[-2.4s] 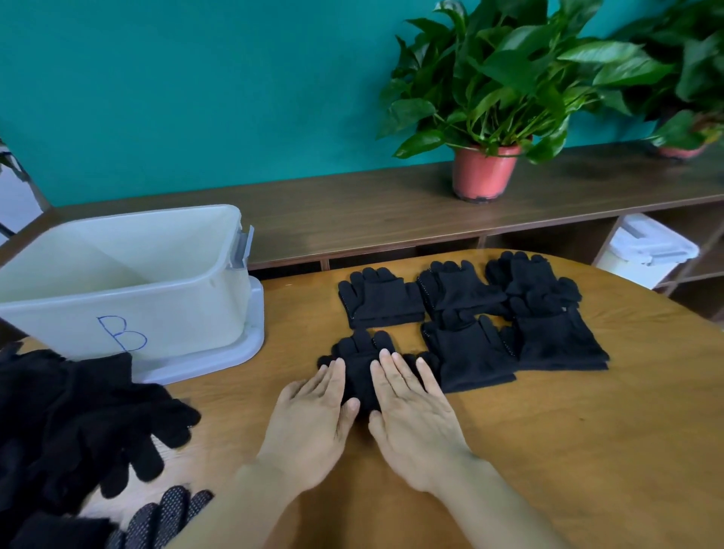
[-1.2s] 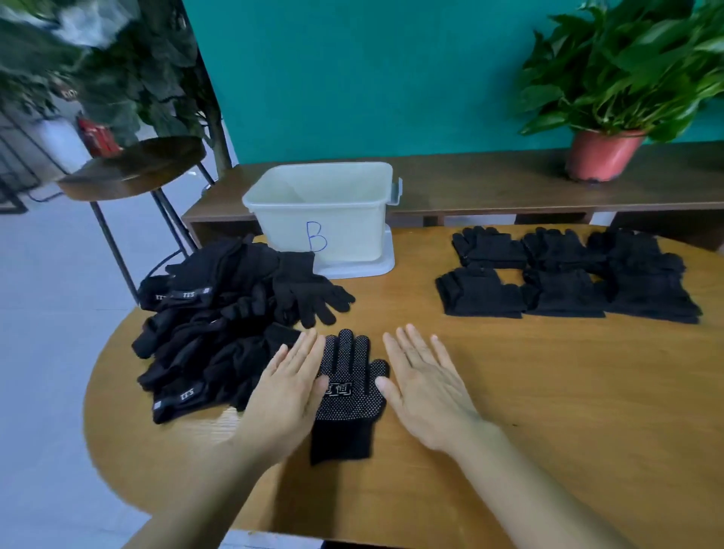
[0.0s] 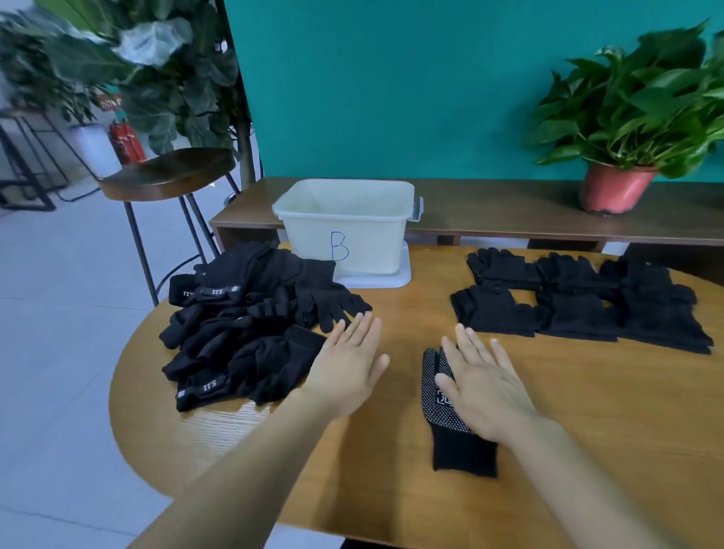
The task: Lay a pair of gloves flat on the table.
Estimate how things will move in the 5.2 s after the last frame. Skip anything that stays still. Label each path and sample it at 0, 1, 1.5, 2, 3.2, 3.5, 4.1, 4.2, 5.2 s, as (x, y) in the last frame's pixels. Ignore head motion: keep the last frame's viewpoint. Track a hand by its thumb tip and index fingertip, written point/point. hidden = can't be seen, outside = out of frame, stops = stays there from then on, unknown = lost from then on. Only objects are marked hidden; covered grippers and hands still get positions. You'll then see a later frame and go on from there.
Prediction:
black knit glove with dotted palm: (455, 413) (484, 423) (513, 433) stops
black knit glove with dotted palm: (326, 295) (329, 295) (380, 267) (448, 318) (474, 298) (470, 310) (457, 387) (457, 388) (465, 404)
left hand: (385, 348)/(376, 310) (313, 276)/(324, 263) (359, 248)/(372, 215) (422, 293)/(416, 268) (458, 280)/(455, 271) (452, 305)/(455, 307) (434, 431)/(448, 415) (429, 428)/(444, 411) (418, 442)/(445, 428)
right hand: (439, 364)/(446, 326) (342, 282)/(348, 262) (390, 241)/(395, 258) (450, 272)/(483, 294) (494, 278)/(520, 305) (489, 306)/(512, 328) (491, 437)/(480, 419) (492, 437)/(482, 418) (511, 438)/(496, 441)

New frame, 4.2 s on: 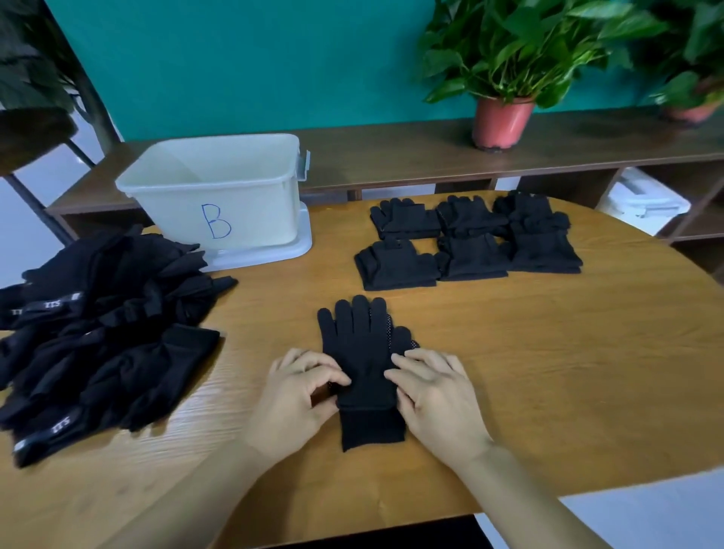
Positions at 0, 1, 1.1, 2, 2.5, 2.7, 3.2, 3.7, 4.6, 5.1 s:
black knit glove with dotted palm: (373, 427) (373, 427) (373, 427) (373, 427) (373, 427) (373, 427) (376, 467) (375, 453) (365, 415) (363, 411)
black knit glove with dotted palm: (364, 354) (372, 370) (372, 370) (368, 381) (368, 381) (368, 381) (369, 382) (371, 384) (371, 365) (369, 362)
left hand: (340, 402)/(351, 383) (330, 419)/(353, 401) (330, 421)/(354, 402) (364, 353)/(359, 317) (334, 392)/(322, 336) (350, 406)/(338, 345) (363, 464)/(363, 450) (373, 447)/(368, 389) (360, 393)/(372, 340) (358, 400)/(342, 361)
right hand: (401, 396)/(389, 381) (415, 396)/(402, 401) (416, 398)/(403, 404) (368, 366)/(372, 322) (385, 389)/(404, 332) (396, 391)/(416, 335) (386, 434)/(397, 365) (398, 417)/(384, 391) (373, 394)/(374, 341) (366, 416)/(378, 344)

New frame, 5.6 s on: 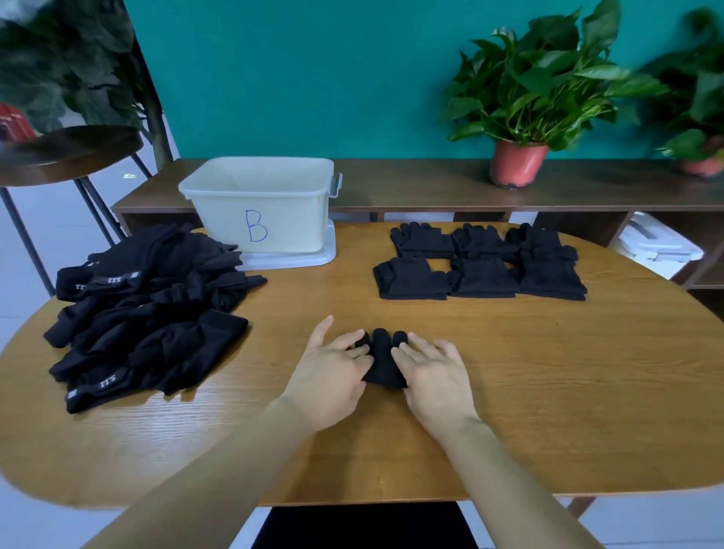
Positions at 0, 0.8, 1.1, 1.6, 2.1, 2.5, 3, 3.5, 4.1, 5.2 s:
black knit glove with dotted palm: (384, 362) (419, 237) (415, 226) (412, 272) (416, 274) (427, 272) stops
black knit glove with dotted palm: (384, 358) (418, 238) (415, 227) (411, 273) (415, 273) (426, 270) (426, 266) stops
black fingerless glove: (201, 350) (201, 350) (201, 350) (201, 350) (201, 350) (201, 350) (201, 350) (201, 350) (201, 350) (260, 317)
left hand: (358, 381)/(368, 357) (383, 233)/(394, 228) (390, 220)/(407, 197) (390, 294)/(396, 267) (413, 288)/(416, 259) (426, 284)/(428, 259) (417, 281)/(415, 273) (329, 320)/(329, 308) (200, 340)/(214, 315) (222, 313)/(208, 272)
right hand: (411, 411)/(399, 372) (439, 234)/(425, 220) (438, 247)/(428, 221) (433, 294)/(425, 264) (422, 304)/(429, 280) (434, 298)/(440, 276) (437, 297)/(439, 277) (386, 337)/(382, 314) (296, 357)/(286, 331) (269, 294)/(248, 290)

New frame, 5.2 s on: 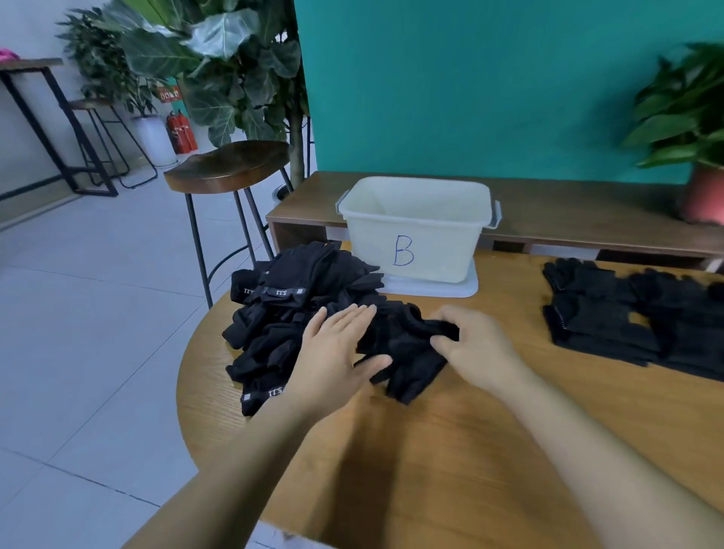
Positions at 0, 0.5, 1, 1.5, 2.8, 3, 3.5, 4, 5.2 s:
black fingerless glove: (413, 353) (549, 351) (620, 368) (600, 357) (563, 374) (549, 373) (514, 429) (503, 408) (503, 408)
left hand: (389, 350)/(375, 303) (534, 321)/(541, 306) (599, 340)/(600, 312) (550, 313)/(550, 300) (535, 342)/(549, 337) (527, 380)/(538, 374) (478, 446)/(499, 434) (501, 434)/(481, 376) (310, 288)/(303, 263)
right hand: (437, 337)/(420, 331) (574, 312)/(562, 300) (654, 300)/(650, 309) (635, 308)/(636, 315) (585, 365)/(597, 373) (572, 390)/(563, 375) (562, 443)/(532, 406) (522, 436)/(523, 387) (343, 295)/(339, 273)

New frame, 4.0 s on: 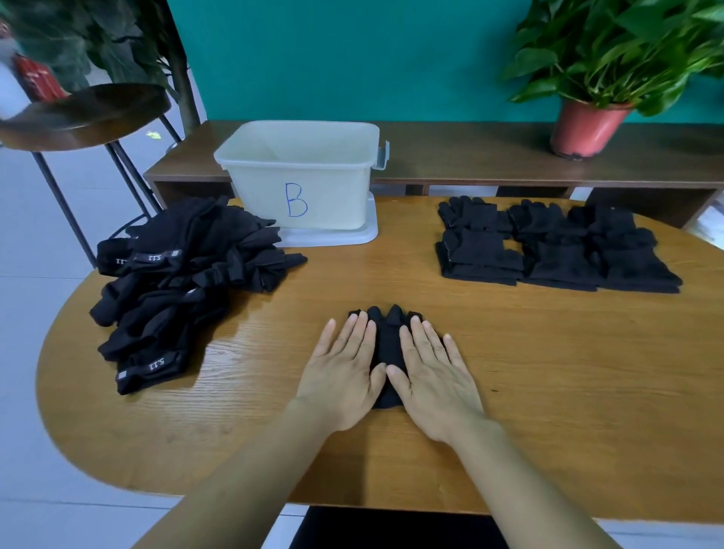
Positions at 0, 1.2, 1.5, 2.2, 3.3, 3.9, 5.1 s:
black fingerless glove: (170, 235) (170, 235) (156, 228) (231, 226) (390, 293) (399, 258) (379, 347)
left hand: (382, 363)/(371, 314) (181, 247)/(173, 220) (190, 255)/(189, 251) (188, 209)/(191, 192) (369, 246)/(384, 254) (380, 223)/(388, 230) (352, 383)/(362, 363)
right hand: (398, 361)/(407, 319) (222, 251)/(217, 228) (191, 245)/(173, 222) (231, 191)/(240, 210) (405, 277)/(401, 268) (421, 242)/(410, 236) (429, 362)/(415, 349)

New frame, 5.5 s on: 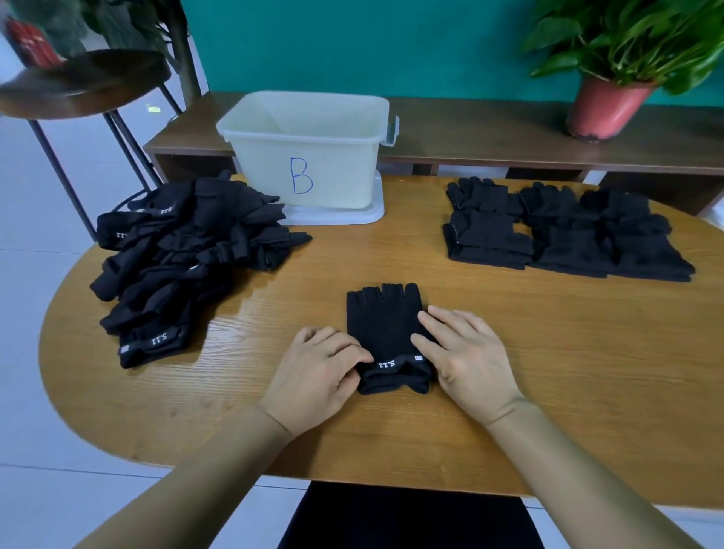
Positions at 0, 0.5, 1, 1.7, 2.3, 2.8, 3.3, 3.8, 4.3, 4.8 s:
black fingerless glove: (396, 384) (396, 384) (396, 384) (392, 358) (397, 329) (397, 322) (393, 321) (497, 323) (658, 336) outside
black fingerless glove: (387, 331) (390, 332) (390, 332) (387, 332) (398, 325) (398, 317) (394, 316) (502, 320) (670, 334) outside
left hand: (356, 367)/(369, 359) (384, 312)/(376, 276) (385, 334)/(366, 287) (367, 385)/(372, 365) (372, 328)/(371, 327) (372, 306)/(355, 294) (398, 353)/(379, 307) (492, 352)/(488, 308) (648, 362)/(651, 323) (723, 341)/outside
right hand: (436, 342)/(421, 338) (400, 302)/(397, 269) (396, 330)/(406, 289) (412, 402)/(402, 324) (424, 325)/(428, 330) (426, 312)/(438, 313) (412, 345)/(408, 331) (520, 355)/(511, 342) (684, 373)/(669, 361) outside

